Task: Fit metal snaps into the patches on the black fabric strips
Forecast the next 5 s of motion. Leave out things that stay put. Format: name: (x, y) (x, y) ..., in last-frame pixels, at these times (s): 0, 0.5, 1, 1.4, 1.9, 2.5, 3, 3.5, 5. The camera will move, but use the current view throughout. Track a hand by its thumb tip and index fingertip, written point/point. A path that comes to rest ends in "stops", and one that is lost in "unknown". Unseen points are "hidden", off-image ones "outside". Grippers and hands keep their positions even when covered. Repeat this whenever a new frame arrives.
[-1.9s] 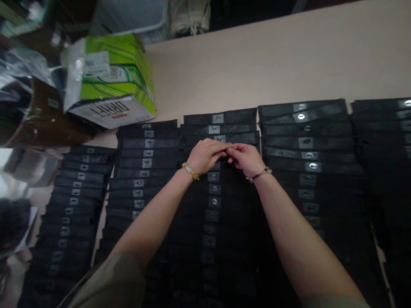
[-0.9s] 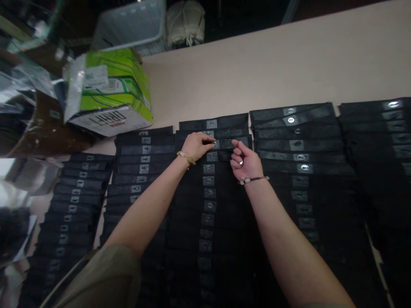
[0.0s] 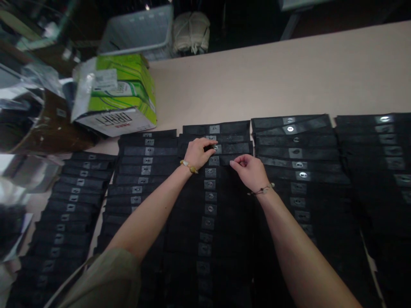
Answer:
round silver metal snap: hidden (216, 147) (221, 134) (220, 137) (219, 138) (216, 139) (212, 139) (212, 139) hidden
left hand: (216, 151)/(218, 145) (215, 149)/(216, 145) (209, 140)/(212, 136) (212, 137)/(212, 137) (210, 136)/(211, 136) (211, 137)/(214, 134) (214, 130)/(214, 128) (214, 129)/(215, 127) outside
right hand: (230, 162)/(233, 165) (214, 144)/(219, 148) (218, 133)/(224, 137) (217, 134)/(221, 138) (220, 136)/(220, 140) (220, 137)/(221, 141) (219, 134)/(221, 137) (220, 134)/(221, 138) outside

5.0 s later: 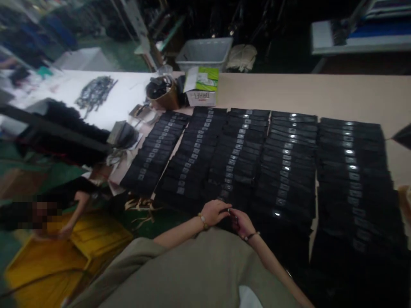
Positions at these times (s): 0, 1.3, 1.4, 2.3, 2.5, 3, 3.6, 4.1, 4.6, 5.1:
left hand: (229, 214)/(231, 207) (182, 191)/(183, 189) (182, 191)/(182, 189) (182, 191)/(182, 189) (182, 191)/(183, 189) (180, 190)/(181, 190) (180, 188)/(182, 188) (177, 191)/(181, 191) (181, 182)/(183, 182) (180, 182)/(184, 180)
right hand: (232, 207)/(233, 211) (184, 205)/(185, 206) (184, 202)/(185, 203) (183, 195)/(184, 196) (183, 195)/(183, 197) (183, 193)/(182, 194) (183, 190)/(184, 191) (175, 190)/(178, 193) (184, 187)/(185, 184) (184, 186)/(183, 187)

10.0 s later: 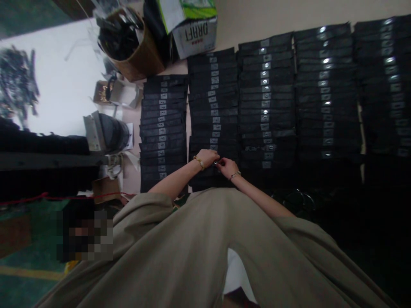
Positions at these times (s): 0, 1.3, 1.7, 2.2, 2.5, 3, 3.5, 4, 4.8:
left hand: (216, 160)/(216, 162) (220, 158)/(219, 159) (217, 171)/(220, 167) (215, 157)/(215, 154) (215, 158)/(215, 154) (215, 156)/(215, 157) (213, 157)/(213, 156) (214, 156)/(215, 155) (217, 163)/(218, 160)
right hand: (217, 164)/(218, 164) (217, 164)/(218, 164) (217, 171)/(215, 164) (229, 160)/(227, 160) (254, 174)/(252, 174) (231, 169)/(231, 168) (217, 156)/(217, 156) (218, 155)/(218, 155) (219, 161)/(215, 157)

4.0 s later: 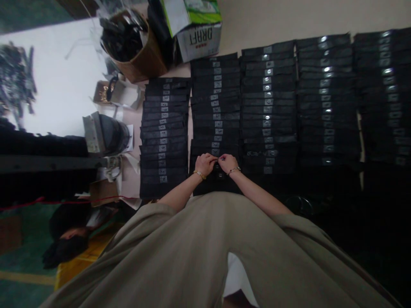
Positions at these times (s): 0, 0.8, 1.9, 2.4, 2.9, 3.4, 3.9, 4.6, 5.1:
left hand: (215, 161)/(216, 160) (218, 168)/(220, 165) (215, 153)/(216, 151) (215, 157)/(216, 154) (214, 161)/(215, 161) (214, 163)/(215, 161) (216, 161)/(216, 159) (216, 162)/(217, 157) (220, 167)/(222, 165)
right hand: (220, 159)/(219, 160) (220, 166)/(217, 161) (217, 161)/(217, 159) (217, 161)/(217, 159) (217, 162)/(217, 162) (216, 162)/(217, 163) (226, 168)/(226, 160) (226, 175)/(227, 175) (219, 164)/(221, 167)

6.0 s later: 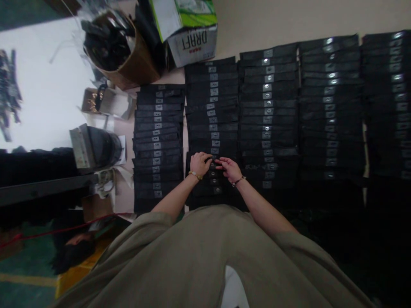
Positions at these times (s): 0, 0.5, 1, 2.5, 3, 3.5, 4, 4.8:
left hand: (212, 159)/(212, 157) (211, 159)/(212, 155) (213, 159)/(212, 156) (213, 159)/(213, 156) (216, 157)/(217, 155) (220, 164)/(222, 162) (220, 166)/(222, 164) (211, 158)/(212, 156)

